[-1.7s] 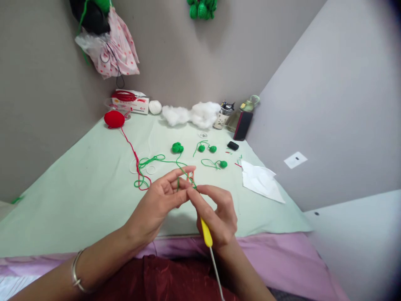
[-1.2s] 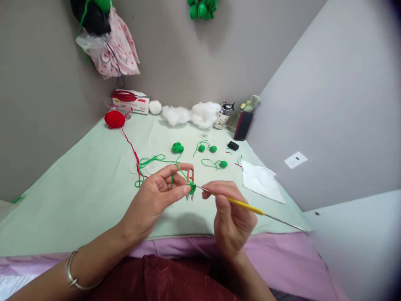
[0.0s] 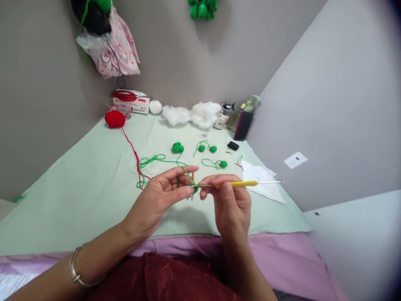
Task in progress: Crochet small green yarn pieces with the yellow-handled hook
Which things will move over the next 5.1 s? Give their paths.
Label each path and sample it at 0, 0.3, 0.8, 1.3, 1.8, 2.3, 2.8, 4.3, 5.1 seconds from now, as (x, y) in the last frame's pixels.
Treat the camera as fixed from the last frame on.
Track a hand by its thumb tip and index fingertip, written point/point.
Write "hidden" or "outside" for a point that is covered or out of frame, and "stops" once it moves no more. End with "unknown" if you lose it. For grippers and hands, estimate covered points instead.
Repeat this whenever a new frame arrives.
yellow-handled crochet hook: (238, 184) (238, 209) (240, 193) (243, 190) (240, 188) (243, 207) (239, 202) (207, 228) (243, 192)
left hand: (197, 186)/(198, 169) (196, 187)/(197, 169) (197, 185)/(199, 168) (195, 178)/(199, 170) (196, 188)/(199, 169) (197, 183)/(198, 171) (196, 180)/(201, 175) (200, 190)/(198, 169) (196, 183)/(199, 172)
right hand: (224, 182)/(211, 184) (216, 198)/(203, 194) (222, 188)/(211, 188) (223, 185)/(214, 184) (225, 186)/(212, 186) (219, 195)/(208, 189) (215, 192)/(207, 187) (201, 201)/(190, 193) (224, 186)/(214, 185)

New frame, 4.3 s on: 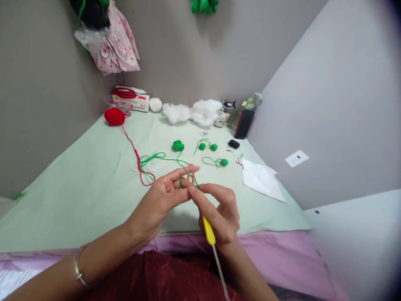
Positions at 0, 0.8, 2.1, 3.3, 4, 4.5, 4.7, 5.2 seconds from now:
yellow-handled crochet hook: (207, 227) (245, 190) (230, 201) (203, 224) (233, 198) (236, 214) (240, 199) (244, 205)
left hand: (200, 189)/(199, 167) (197, 181)/(200, 171) (200, 184)/(199, 166) (199, 189)/(197, 167) (202, 189)/(202, 168) (201, 188)/(199, 168) (202, 188)/(197, 162) (198, 187)/(197, 164)
right hand: (201, 200)/(190, 192) (224, 185)/(214, 184) (206, 191)/(198, 184) (198, 200)/(188, 190) (211, 189)/(203, 186) (216, 198)/(206, 190) (220, 189)/(208, 185) (223, 197)/(210, 190)

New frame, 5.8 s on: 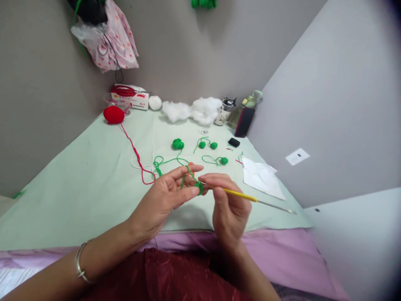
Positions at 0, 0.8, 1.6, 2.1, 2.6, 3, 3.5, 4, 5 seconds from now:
yellow-handled crochet hook: (237, 193) (236, 187) (234, 191) (245, 185) (207, 229) (237, 193) (237, 188) (244, 186) (248, 189)
left hand: (203, 186)/(202, 166) (204, 188)/(203, 168) (205, 190)/(203, 166) (199, 187)/(200, 166) (202, 184)/(202, 168) (203, 185)/(203, 166) (202, 183)/(203, 168) (199, 186)/(200, 168) (197, 183)/(201, 177)
right hand: (219, 185)/(208, 182) (217, 182)/(209, 180) (216, 185)/(206, 184) (230, 183)/(217, 184) (201, 201)/(192, 194) (215, 184)/(204, 183) (219, 183)/(210, 182) (228, 184)/(217, 184) (234, 185)/(221, 183)

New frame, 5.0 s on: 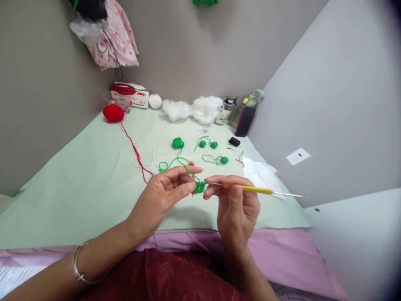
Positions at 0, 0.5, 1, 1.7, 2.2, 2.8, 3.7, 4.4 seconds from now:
yellow-handled crochet hook: (249, 188) (245, 187) (247, 187) (239, 218) (215, 231) (241, 184) (228, 217) (228, 229)
left hand: (197, 182)/(201, 176) (200, 185)/(200, 164) (198, 184)/(204, 168) (196, 184)/(202, 176) (194, 188)/(200, 175) (198, 186)/(198, 166) (190, 187)/(196, 191) (199, 182)/(201, 167)
right hand: (235, 185)/(221, 183) (231, 183)/(219, 182) (232, 185)/(218, 186) (212, 205)/(206, 198) (197, 201)/(192, 194) (228, 181)/(217, 182) (204, 198)/(197, 194) (205, 200)/(198, 194)

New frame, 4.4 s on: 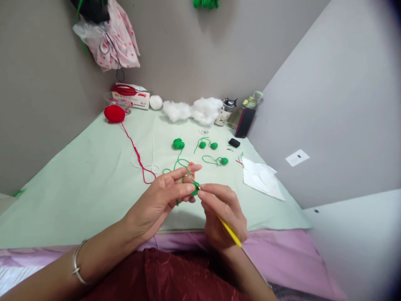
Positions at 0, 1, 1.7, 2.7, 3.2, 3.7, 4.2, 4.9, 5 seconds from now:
yellow-handled crochet hook: (228, 229) (236, 197) (235, 183) (247, 207) (230, 233) (242, 191) (234, 202) (237, 181) (238, 182)
left hand: (200, 182)/(202, 168) (199, 190)/(206, 174) (202, 192)/(208, 173) (198, 186)/(201, 167) stops
right hand: (206, 200)/(199, 194) (213, 189)/(207, 189) (225, 182)/(215, 188) (220, 195)/(210, 193) (206, 202)/(198, 196) (221, 186)/(212, 186) (213, 190)/(207, 186) (223, 178)/(213, 180) (222, 178)/(212, 181)

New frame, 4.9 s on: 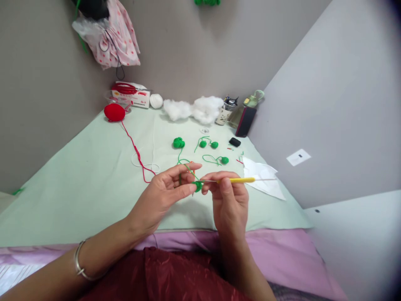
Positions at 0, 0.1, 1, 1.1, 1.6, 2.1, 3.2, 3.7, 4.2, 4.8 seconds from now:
yellow-handled crochet hook: (237, 181) (239, 182) (234, 186) (235, 188) (244, 185) (247, 206) (243, 207) (217, 221) (237, 185) (238, 177)
left hand: (199, 184)/(200, 166) (201, 184)/(202, 165) (202, 183)/(203, 166) (204, 188)/(203, 165) (199, 183)/(203, 168) (198, 183)/(201, 167) (199, 182)/(201, 167) (202, 182)/(204, 168) (202, 187)/(202, 169) (200, 189)/(207, 171)
right hand: (223, 177)/(214, 179) (222, 177)/(213, 180) (217, 180)/(208, 181) (213, 181)/(207, 180) (229, 182)/(216, 183) (221, 195)/(209, 191) (216, 194)/(206, 187) (207, 193)/(200, 188) (217, 181)/(207, 179) (228, 175)/(217, 181)

